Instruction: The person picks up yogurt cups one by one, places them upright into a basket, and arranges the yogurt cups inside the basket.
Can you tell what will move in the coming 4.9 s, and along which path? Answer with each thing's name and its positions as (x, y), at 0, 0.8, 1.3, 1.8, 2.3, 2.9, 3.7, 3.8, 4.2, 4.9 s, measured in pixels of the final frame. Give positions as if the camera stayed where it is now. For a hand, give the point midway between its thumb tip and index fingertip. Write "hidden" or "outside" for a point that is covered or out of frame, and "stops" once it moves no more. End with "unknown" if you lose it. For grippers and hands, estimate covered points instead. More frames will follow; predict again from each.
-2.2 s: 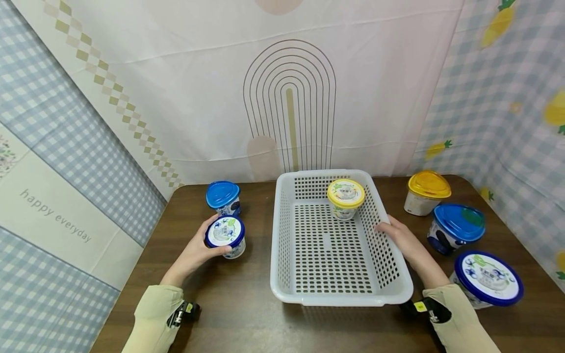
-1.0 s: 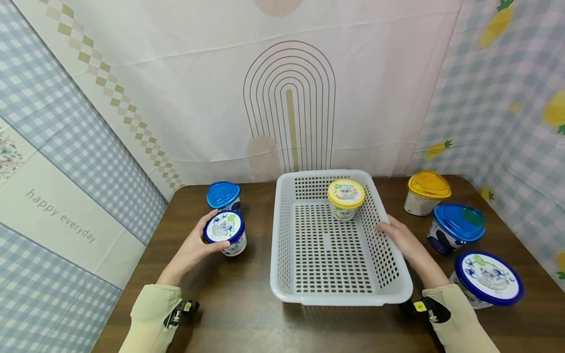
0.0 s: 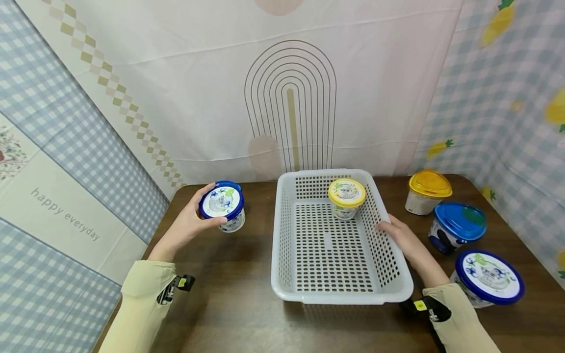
round yogurt cup with blue-rimmed white lid: (224, 208) (236, 198) (245, 187) (262, 177) (282, 165) (300, 159) (307, 165) (308, 168) (308, 173) (307, 186)
left hand: (222, 201) (236, 191) (246, 179) (264, 169) (283, 158) (302, 151) (309, 157) (310, 159) (311, 164) (311, 176)

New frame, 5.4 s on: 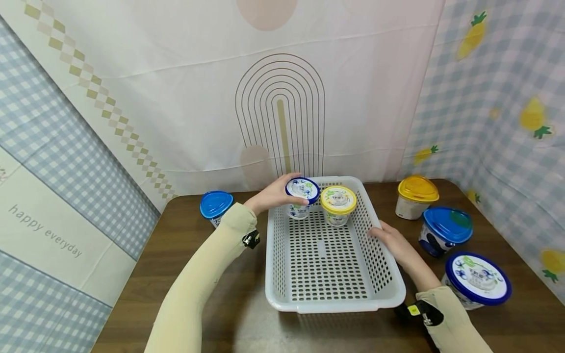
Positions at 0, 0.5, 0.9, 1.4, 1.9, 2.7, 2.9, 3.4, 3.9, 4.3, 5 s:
round yogurt cup with blue-rimmed white lid: (301, 196) (302, 198) (303, 200) (304, 200) (302, 201) (303, 202) (303, 202) (304, 202) (306, 206) stops
left hand: (306, 188) (308, 190) (310, 192) (310, 192) (309, 194) (309, 195) stops

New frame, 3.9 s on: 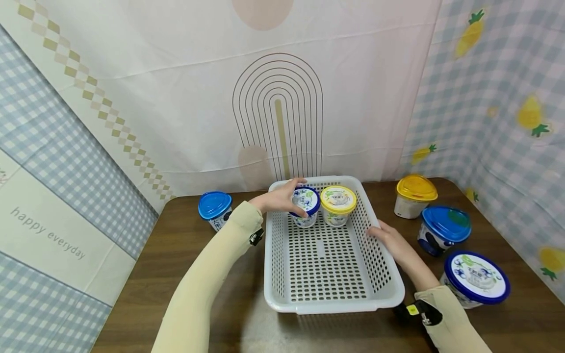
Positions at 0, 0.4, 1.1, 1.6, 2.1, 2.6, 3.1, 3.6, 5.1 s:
left hand: (309, 197) (307, 199) (307, 199) (307, 199) (308, 197) (304, 193) (298, 185) (275, 177) (208, 177)

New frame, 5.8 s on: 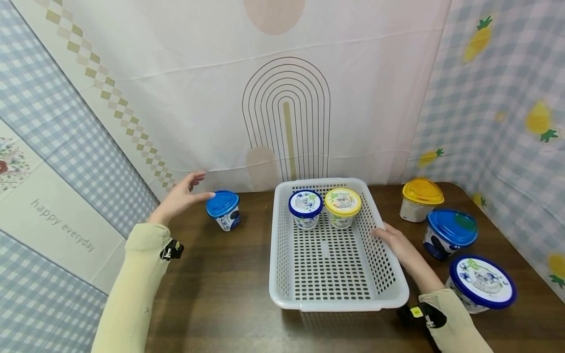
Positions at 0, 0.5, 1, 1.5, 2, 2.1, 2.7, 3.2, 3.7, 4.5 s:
left hand: (212, 182) (213, 190) (215, 197) (215, 200) stops

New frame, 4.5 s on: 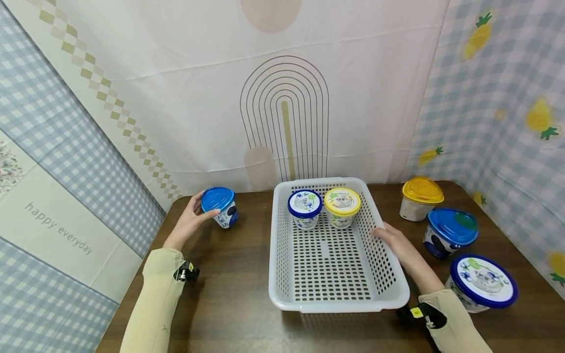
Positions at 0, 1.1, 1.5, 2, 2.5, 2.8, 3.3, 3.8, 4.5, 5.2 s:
yogurt cup with triangular blue lid: (220, 207) (205, 164) (200, 160) (211, 159) (234, 161) (248, 165) (267, 168) (283, 173) (293, 185) (304, 208)
left hand: (212, 199) (194, 159) (187, 155) (199, 153) (224, 155) (238, 157) (260, 160) (276, 165) (286, 177) (299, 200)

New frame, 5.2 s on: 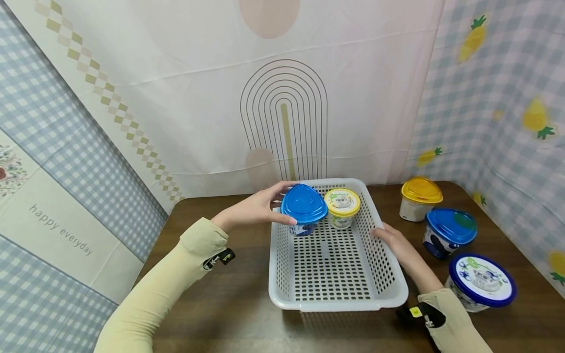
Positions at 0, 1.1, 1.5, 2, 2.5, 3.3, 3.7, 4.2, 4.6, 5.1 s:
yogurt cup with triangular blue lid: (304, 209) (311, 233) (312, 234) (314, 235) (314, 235) (309, 237) stops
left hand: (299, 201) (309, 222) (311, 226) (313, 227) (313, 228) (305, 228) (304, 227) (301, 227) stops

